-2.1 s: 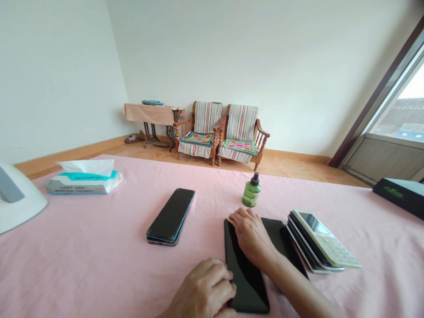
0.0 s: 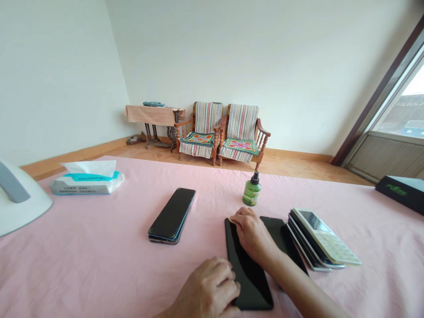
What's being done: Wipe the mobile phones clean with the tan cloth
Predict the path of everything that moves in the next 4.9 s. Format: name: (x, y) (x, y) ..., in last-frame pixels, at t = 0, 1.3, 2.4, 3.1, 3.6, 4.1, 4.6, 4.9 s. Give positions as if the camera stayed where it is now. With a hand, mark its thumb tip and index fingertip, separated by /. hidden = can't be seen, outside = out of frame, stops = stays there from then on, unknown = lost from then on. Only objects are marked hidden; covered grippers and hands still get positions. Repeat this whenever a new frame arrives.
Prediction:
small tan cloth: (231, 220) (228, 240) (231, 238) (239, 228) (244, 230) (226, 224) (229, 223) (234, 222)
left hand: (247, 314)/(241, 295) (243, 311)/(240, 294) (242, 314)/(238, 298) (240, 306)/(240, 292) stops
right hand: (238, 221)/(228, 227) (237, 234)/(226, 243) (244, 244)/(225, 246) (249, 235)/(236, 240) (254, 235)/(242, 238) (238, 237)/(225, 238) (242, 238)/(228, 235) (248, 234)/(234, 234)

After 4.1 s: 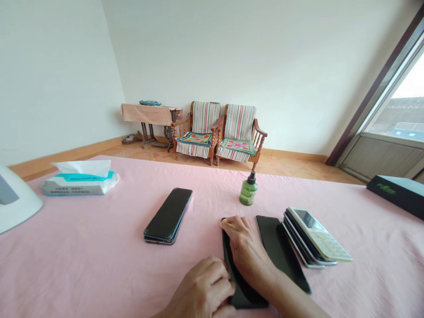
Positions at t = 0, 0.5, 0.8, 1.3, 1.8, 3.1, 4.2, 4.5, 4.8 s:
small tan cloth: (223, 224) (226, 223) (231, 222) (232, 230) (227, 226) (237, 226) (242, 228) (240, 221) (241, 222)
right hand: (234, 236)/(222, 238) (239, 237)/(225, 235) (244, 234)/(230, 234) (244, 242)/(229, 245) (241, 240)/(225, 240) (245, 233)/(235, 238) (251, 233)/(240, 238) (251, 230)/(239, 234) (251, 228)/(239, 230)

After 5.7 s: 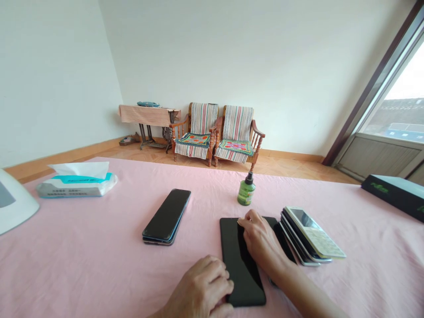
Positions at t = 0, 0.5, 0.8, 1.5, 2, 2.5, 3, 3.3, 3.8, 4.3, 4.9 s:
small tan cloth: (240, 222) (240, 222) (239, 222) (239, 222) (240, 233) (242, 229) (240, 224) (241, 228) (240, 223) (239, 232) (237, 226)
left hand: (228, 311)/(233, 297) (231, 305)/(232, 293) (231, 305)/(232, 293) (230, 310)/(236, 298) (230, 310)/(236, 302) (228, 309)/(237, 297) (228, 306)/(234, 296) (229, 307)/(236, 297) (227, 310)/(234, 299) (228, 308)/(235, 297) (226, 301)/(237, 295)
right hand: (250, 229)/(240, 234) (248, 228)/(240, 236) (245, 227)/(240, 238) (247, 228)/(238, 234) (250, 236)/(240, 243) (251, 236)/(242, 244) (250, 234)/(239, 241) (252, 237)/(241, 243) (249, 234)/(240, 241) (248, 238)/(238, 244) (245, 236)/(236, 245)

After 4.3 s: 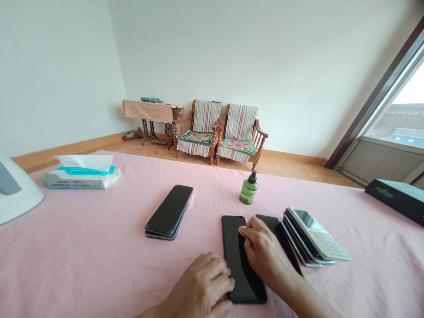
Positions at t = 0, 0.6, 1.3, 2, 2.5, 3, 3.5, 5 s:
small tan cloth: (241, 230) (238, 224) (235, 231) (231, 237) (231, 228) (228, 225) (229, 221) (223, 218)
right hand: (250, 237)/(239, 242) (247, 234)/(238, 243) (246, 238)/(233, 244) (242, 243)/(227, 244) (242, 239)/(226, 240) (238, 233)/(223, 235) (240, 229)/(229, 236) (234, 223)/(224, 228)

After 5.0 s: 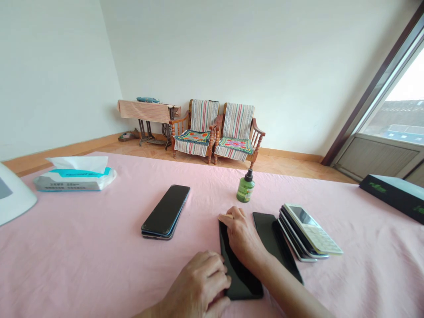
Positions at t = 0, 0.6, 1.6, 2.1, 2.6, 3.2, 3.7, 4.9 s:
small tan cloth: (221, 217) (233, 217) (243, 231) (250, 276) (239, 254) (237, 233) (234, 224) (232, 284)
left hand: (232, 298)/(236, 293) (230, 295)/(238, 294) (232, 298)/(237, 294) (228, 296)/(235, 291) (225, 289)/(232, 292) (225, 284)/(232, 291) (227, 280)/(232, 292) (220, 289)/(224, 290)
right hand: (231, 222)/(221, 227) (243, 223)/(232, 226) (255, 239)/(245, 248) (265, 276)/(251, 285) (248, 257)/(238, 269) (252, 246)/(235, 251) (243, 224)/(232, 227) (243, 290)/(229, 300)

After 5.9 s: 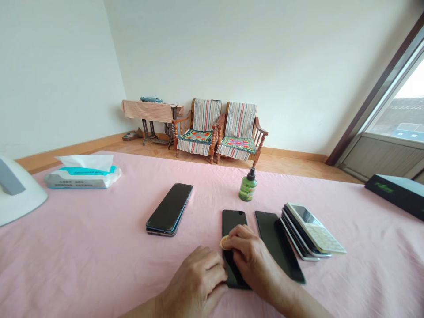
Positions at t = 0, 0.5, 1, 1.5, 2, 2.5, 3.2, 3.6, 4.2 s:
small tan cloth: (225, 242) (224, 229) (224, 217) (227, 233) (222, 232) (225, 214) (229, 277) (231, 271) (241, 261)
left hand: (223, 282)/(230, 287) (224, 284)/(230, 286) (226, 283)/(227, 290) (224, 284)/(227, 290) (223, 283)/(226, 291) (224, 285)/(227, 289) (222, 283)/(236, 255) (226, 286)/(236, 260) (226, 289)/(235, 259)
right hand: (239, 249)/(220, 251) (235, 236)/(217, 235) (233, 221)/(221, 223) (239, 237)/(224, 239) (233, 234)/(218, 236) (233, 214)/(222, 217) (249, 290)/(226, 295) (251, 282)/(228, 287) (257, 272)/(235, 274)

